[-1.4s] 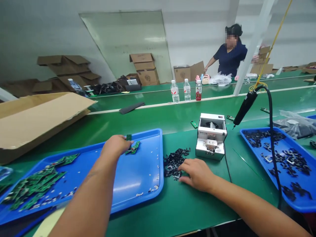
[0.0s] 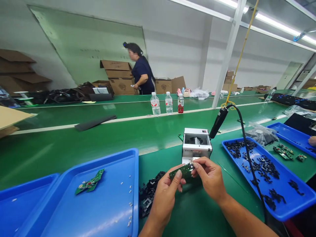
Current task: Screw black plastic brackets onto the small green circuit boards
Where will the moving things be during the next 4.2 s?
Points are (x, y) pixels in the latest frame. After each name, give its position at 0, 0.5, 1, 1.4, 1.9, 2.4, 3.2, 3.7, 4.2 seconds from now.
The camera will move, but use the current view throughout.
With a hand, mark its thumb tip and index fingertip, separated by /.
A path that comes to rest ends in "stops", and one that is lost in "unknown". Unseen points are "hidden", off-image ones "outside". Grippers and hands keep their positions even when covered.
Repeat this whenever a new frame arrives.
black electric screwdriver: (219, 122) (219, 122) (219, 122) (219, 122) (219, 122) (227, 120) (209, 141) (219, 139) (210, 143)
small green circuit board: (181, 172) (188, 175) (187, 176) (187, 176) (184, 173) (185, 177) (185, 173) stops
black plastic bracket: (192, 167) (194, 169) (191, 169) (191, 170) (186, 167) stops
left hand: (184, 170)/(186, 168) (192, 177)/(193, 174) (189, 176)/(186, 164) (188, 176)/(186, 164) (188, 172)/(188, 172) stops
right hand: (194, 164)/(192, 165) (195, 164)/(193, 163) (194, 169)/(188, 166) (193, 170)/(187, 169) (215, 146)/(220, 137) (220, 122)/(229, 117) (191, 147)/(202, 139) (196, 144)/(211, 133) (187, 151)/(198, 146)

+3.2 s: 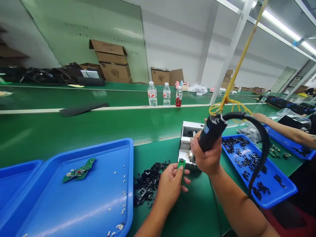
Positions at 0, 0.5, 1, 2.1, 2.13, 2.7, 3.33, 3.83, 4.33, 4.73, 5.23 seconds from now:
black electric screwdriver: (210, 135) (218, 135) (206, 142) (204, 136) (204, 134) (202, 136) (187, 137) (223, 137) (236, 136) (231, 117) (231, 117)
small green circuit board: (181, 166) (180, 167) (179, 169) (177, 171) (177, 171) (175, 172) (174, 172) (176, 173) (157, 165) (165, 140) (165, 140)
left hand: (186, 165)/(184, 167) (185, 165)/(184, 167) (186, 165)/(185, 167) (186, 164)/(185, 167) (186, 164)/(185, 168) (186, 164)/(185, 168) (185, 166)/(185, 169) (186, 165)/(184, 168) (164, 152)/(161, 157) (152, 133)/(151, 139) (84, 163)/(75, 166)
right hand: (191, 140)/(202, 133) (199, 136)/(214, 126) (188, 143)/(200, 139) (191, 138)/(202, 133) (191, 138)/(202, 133) (185, 137)/(198, 135) (171, 144)/(183, 131) (208, 134)/(218, 132) (214, 145)/(241, 134) (172, 194)/(171, 190) (161, 204)/(160, 196)

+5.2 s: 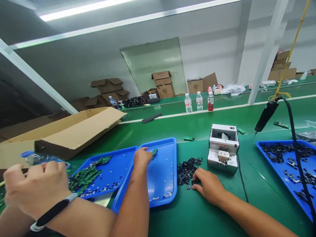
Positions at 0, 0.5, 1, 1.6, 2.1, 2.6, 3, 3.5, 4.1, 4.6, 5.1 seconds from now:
black electric screwdriver: (266, 116) (266, 116) (266, 116) (266, 116) (266, 116) (266, 116) (266, 116) (266, 116) (255, 116) (248, 124) (227, 135)
small green circuit board: (154, 153) (152, 152) (195, 156) (206, 161) (207, 161) (208, 162) (206, 163) (208, 162) stops
black plastic bracket: hidden (195, 179) (208, 154) (208, 155) (208, 155) (207, 156) (208, 158) (209, 157) stops
left hand: (152, 148)/(149, 149) (159, 150)/(153, 152) (196, 152)/(199, 152) (207, 162)/(208, 153) (207, 162)/(209, 153) (207, 163)/(209, 155) (207, 162)/(211, 159) (209, 160)/(212, 166) (212, 161)/(213, 167) stops
right hand: (194, 187)/(194, 181) (195, 183)/(192, 182) (211, 155)/(207, 152) (209, 157)/(206, 155) (208, 156)/(207, 155) (209, 158)/(207, 156) (209, 158)/(207, 157) (247, 138)/(261, 130) (251, 121)/(258, 116) (236, 131)/(241, 119) (214, 140)/(224, 135)

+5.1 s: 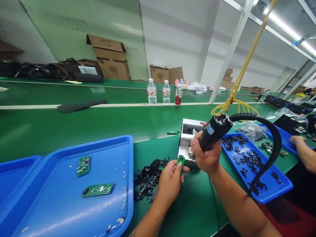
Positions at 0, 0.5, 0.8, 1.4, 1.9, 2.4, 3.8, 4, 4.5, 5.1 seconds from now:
black electric screwdriver: (211, 134) (224, 135) (217, 133) (208, 138) (222, 141) (210, 128) (192, 133) (194, 133) (237, 129) (224, 115)
small green circuit board: (181, 162) (179, 164) (178, 163) (176, 163) (175, 164) (174, 165) hidden (169, 170) (174, 171) (167, 150)
black plastic bracket: (182, 157) (182, 157) (182, 156) (181, 156) (182, 156) (182, 157) hidden hidden (181, 156) (162, 143)
right hand: (191, 140)/(202, 132) (198, 137)/(215, 119) (194, 137)/(211, 119) (183, 144)/(195, 129) (193, 145)/(206, 131) (191, 136)/(200, 129) (171, 143)/(182, 127) (172, 143)/(183, 126) (225, 132)/(238, 125) (199, 159)/(197, 155)

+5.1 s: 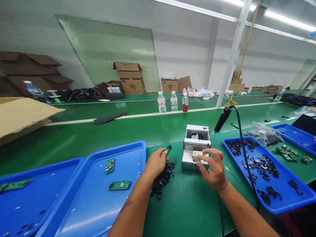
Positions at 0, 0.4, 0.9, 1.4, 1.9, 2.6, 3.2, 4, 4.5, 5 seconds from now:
small green circuit board: (167, 150) (167, 133) stops
small green circuit board: (120, 186) (121, 185) (122, 184) (158, 151) (171, 159) (180, 163) (180, 167) (179, 168) (182, 171) (183, 169)
black plastic bracket: hidden hidden hidden hidden (182, 159) (190, 157) (187, 161) (185, 164) (185, 168) (184, 161)
left hand: (169, 150)/(170, 151) (153, 148)/(153, 139) (122, 190)/(123, 181) (159, 149)/(160, 147) (175, 157)/(173, 157) (183, 163)/(184, 163) (184, 165)/(187, 162) (184, 166)/(186, 164) (185, 174)/(187, 170) (188, 164)/(186, 166)
right hand: (201, 161)/(199, 157) (202, 159)/(201, 154) (160, 205)/(164, 195) (167, 194)/(166, 187) (183, 161)/(183, 156) (190, 159)/(189, 153) (187, 163)/(185, 160) (186, 167)/(184, 162) (187, 170)/(182, 165) (217, 132)/(235, 123)

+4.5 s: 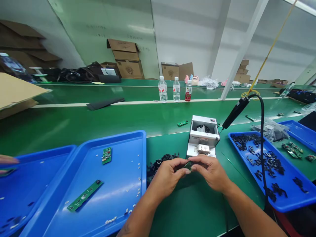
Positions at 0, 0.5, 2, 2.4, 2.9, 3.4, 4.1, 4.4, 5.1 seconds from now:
black electric screwdriver: (236, 113) (236, 113) (221, 127) (239, 132) (226, 135) (236, 135) (224, 129) (237, 128) (227, 127)
small green circuit board: (187, 166) (189, 164) (190, 162) (191, 162) (191, 162) (191, 162) (191, 160) stops
black plastic bracket: (191, 163) (189, 155) (190, 154) (191, 153) (191, 154) (192, 153) stops
left hand: (190, 169)/(193, 165) (193, 159)/(191, 161) (196, 158)/(193, 160) stops
right hand: (192, 165)/(187, 160) (227, 125)/(248, 117) (201, 137)/(209, 132) (204, 139)/(218, 125) (194, 143)/(205, 130) (201, 143)/(208, 136) (201, 138)/(211, 135) (208, 137)/(221, 127) (196, 138)/(207, 129)

